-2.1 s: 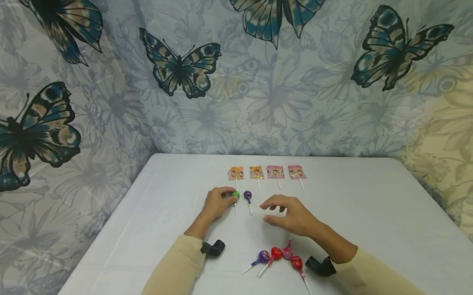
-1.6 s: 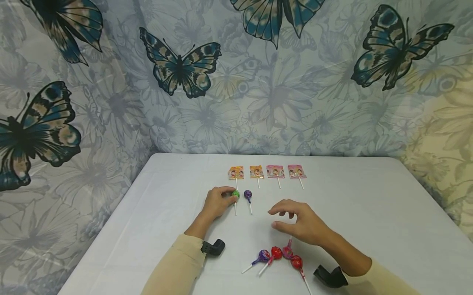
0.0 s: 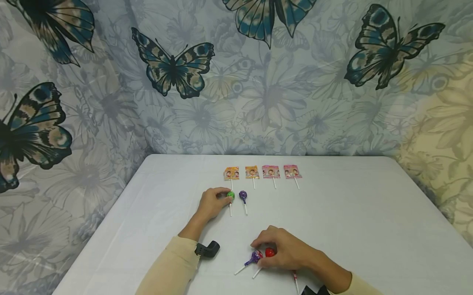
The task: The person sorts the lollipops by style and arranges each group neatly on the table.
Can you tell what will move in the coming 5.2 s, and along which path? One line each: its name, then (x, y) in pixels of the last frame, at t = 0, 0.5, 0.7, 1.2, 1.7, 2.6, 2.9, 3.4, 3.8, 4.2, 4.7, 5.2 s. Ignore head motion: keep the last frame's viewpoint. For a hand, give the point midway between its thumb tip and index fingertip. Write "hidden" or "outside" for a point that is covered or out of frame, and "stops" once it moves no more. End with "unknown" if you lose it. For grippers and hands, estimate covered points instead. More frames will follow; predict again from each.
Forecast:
purple round lollipop: (256, 257) (256, 259) (256, 258) (255, 250) (258, 240) (263, 228) (269, 218) (267, 202) (263, 194) (257, 195) stops
right hand: (260, 258) (261, 261) (261, 261) (260, 251) (261, 240) (266, 228) (274, 217) (272, 202) (268, 194) (262, 194) stops

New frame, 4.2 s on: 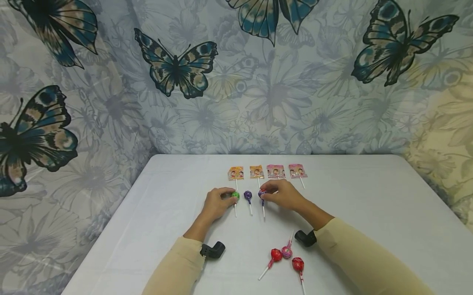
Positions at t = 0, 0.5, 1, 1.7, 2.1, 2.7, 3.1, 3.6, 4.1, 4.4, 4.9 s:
right hand: (267, 194) (266, 194) (266, 194) (267, 193) (267, 194) (268, 193) (272, 191) (279, 196) (288, 207) (293, 215) (302, 237)

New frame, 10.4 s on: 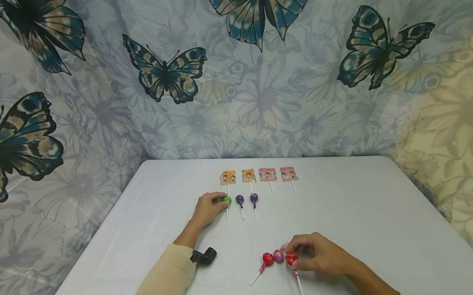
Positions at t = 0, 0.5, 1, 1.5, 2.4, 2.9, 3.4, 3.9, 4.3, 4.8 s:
red round lollipop: (292, 260) (297, 231) (285, 204) (273, 197) (268, 199) stops
right hand: (296, 262) (302, 231) (289, 204) (277, 197) (272, 198) (271, 198) (272, 197) (272, 198) (272, 197) (279, 197)

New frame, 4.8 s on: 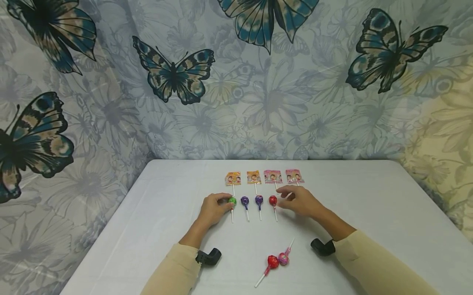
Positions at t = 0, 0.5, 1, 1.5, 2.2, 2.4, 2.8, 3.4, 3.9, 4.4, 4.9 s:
right hand: (284, 199) (288, 205) (289, 220) (285, 230) (276, 252) (275, 256) (274, 264) (274, 266) (275, 270) (275, 268) (275, 264)

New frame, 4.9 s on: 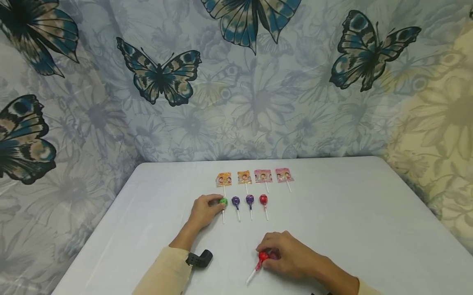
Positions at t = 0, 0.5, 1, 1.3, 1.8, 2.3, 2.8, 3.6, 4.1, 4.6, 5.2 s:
red round lollipop: (263, 257) (262, 247) (269, 228) (277, 210) (277, 200) (276, 197) (274, 197) (275, 199) stops
right hand: (266, 261) (265, 248) (272, 227) (279, 210) (281, 197) (281, 195) (279, 195) (279, 198) (280, 197) (283, 195) (289, 206)

